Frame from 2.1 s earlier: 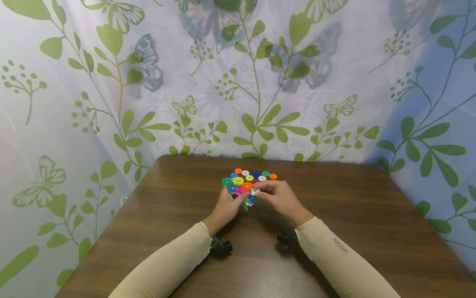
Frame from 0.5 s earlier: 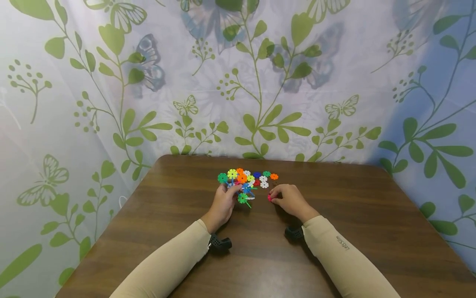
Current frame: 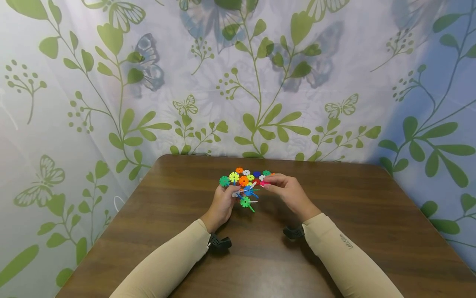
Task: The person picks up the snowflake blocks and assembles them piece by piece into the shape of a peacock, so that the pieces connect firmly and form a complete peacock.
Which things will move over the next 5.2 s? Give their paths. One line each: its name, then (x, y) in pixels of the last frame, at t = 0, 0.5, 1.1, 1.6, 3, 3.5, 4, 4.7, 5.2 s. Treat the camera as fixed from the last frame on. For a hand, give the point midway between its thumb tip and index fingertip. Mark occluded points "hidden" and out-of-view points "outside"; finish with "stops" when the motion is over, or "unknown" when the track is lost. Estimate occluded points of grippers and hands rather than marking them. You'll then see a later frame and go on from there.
multicolored snowflake block assembly: (240, 189) (240, 193) (240, 194) (241, 195) (242, 193) (243, 193) (244, 196) stops
pink snowflake block: (263, 184) (253, 188) (251, 188) (250, 189) (253, 185) (254, 188) (256, 193) (258, 196) (259, 197)
brown snowflake block: hidden hidden hidden hidden (278, 194) (271, 190) (257, 185) (256, 188) (256, 189)
left hand: (242, 183) (245, 183) (247, 185) (249, 185) (248, 183) (249, 185) (250, 186) (252, 188) (254, 187)
right hand: (267, 185) (258, 188) (256, 188) (256, 188) (280, 194) (274, 191) (262, 186) stops

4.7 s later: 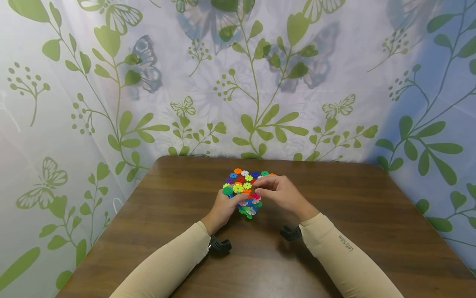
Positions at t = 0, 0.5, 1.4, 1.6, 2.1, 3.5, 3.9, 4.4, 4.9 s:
multicolored snowflake block assembly: (243, 199) (244, 199) (240, 190) (239, 190) (241, 192) (241, 188) (246, 193) (245, 200) (246, 197)
pink snowflake block: (256, 196) (258, 197) (250, 182) (250, 183) (251, 184) (254, 186) (258, 193) (258, 201) (260, 198)
white snowflake block: hidden hidden (263, 184) (262, 188) (268, 195) (263, 178) (259, 182) (257, 188) (257, 185)
right hand: (258, 190) (259, 190) (265, 191) (267, 195) (269, 197) (266, 179) (262, 182) (259, 189) (259, 184)

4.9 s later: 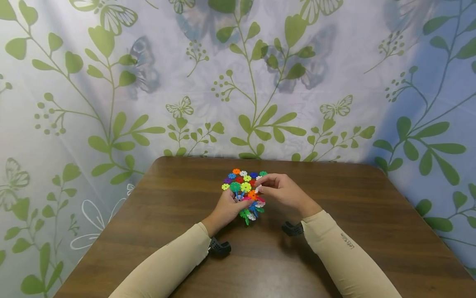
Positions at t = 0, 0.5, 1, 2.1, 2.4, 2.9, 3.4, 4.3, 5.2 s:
multicolored snowflake block assembly: (248, 201) (249, 200) (244, 195) (235, 185) (235, 185) (236, 187) (240, 193) (243, 196) (244, 197)
pink snowflake block: (261, 201) (263, 200) (257, 192) hidden hidden hidden hidden hidden hidden
red snowflake block: (252, 182) (252, 182) (252, 182) (253, 185) (254, 186) (253, 180) (253, 166) (246, 179) (247, 182)
left hand: (254, 194) (256, 194) (251, 189) (240, 180) (238, 180) (235, 179) (237, 181) (241, 184) (243, 187)
right hand: (261, 188) (261, 188) (266, 175) (253, 186) (255, 188) (258, 182) (257, 168) (251, 180) (251, 182)

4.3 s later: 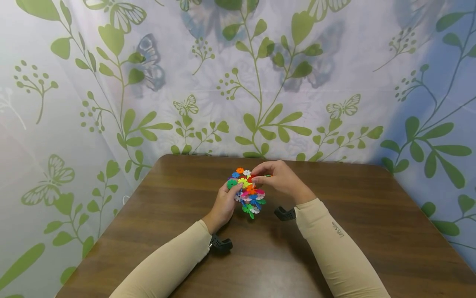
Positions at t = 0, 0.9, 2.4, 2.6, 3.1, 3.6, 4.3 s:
orange snowflake block: hidden hidden (273, 183) (272, 186) (265, 171) (255, 177) (252, 183)
left hand: (245, 183) (247, 185) (238, 176) (239, 176) (241, 177) (249, 186) (251, 189)
right hand: (256, 179) (255, 181) (277, 186) (276, 188) (268, 171) (258, 178) (255, 182)

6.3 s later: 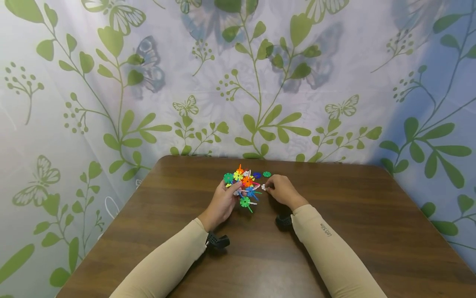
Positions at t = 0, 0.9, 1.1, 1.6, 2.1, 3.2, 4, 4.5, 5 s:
multicolored snowflake block assembly: (242, 187) (244, 190) (244, 190) (248, 195) (248, 197) (251, 199) (252, 200) (242, 188) (240, 185)
white snowflake block: (264, 186) (266, 187) (266, 175) (256, 173) (253, 178) (255, 181) (257, 182) (240, 169) (236, 167)
left hand: (243, 180) (245, 180) (246, 180) (253, 185) (255, 188) (257, 191) (258, 194) (245, 178) (239, 175)
right hand: (269, 189) (269, 187) (270, 175) (259, 173) (256, 178) (257, 181) (259, 182) (265, 167) (255, 193)

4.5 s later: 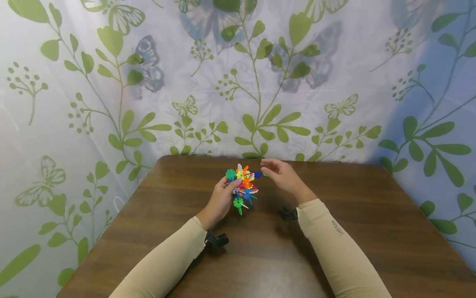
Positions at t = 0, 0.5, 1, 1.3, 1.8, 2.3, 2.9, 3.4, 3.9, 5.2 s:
multicolored snowflake block assembly: (242, 187) (239, 185) (239, 186) (239, 185) (239, 185) (242, 191) (245, 196) stops
orange snowflake block: hidden hidden hidden hidden hidden (261, 167) (254, 167) (253, 168) (249, 176) (250, 178)
right hand: (264, 166) (254, 193) (251, 191) (250, 193) (250, 194) (262, 164) (255, 166) (254, 170) (251, 177) (251, 170)

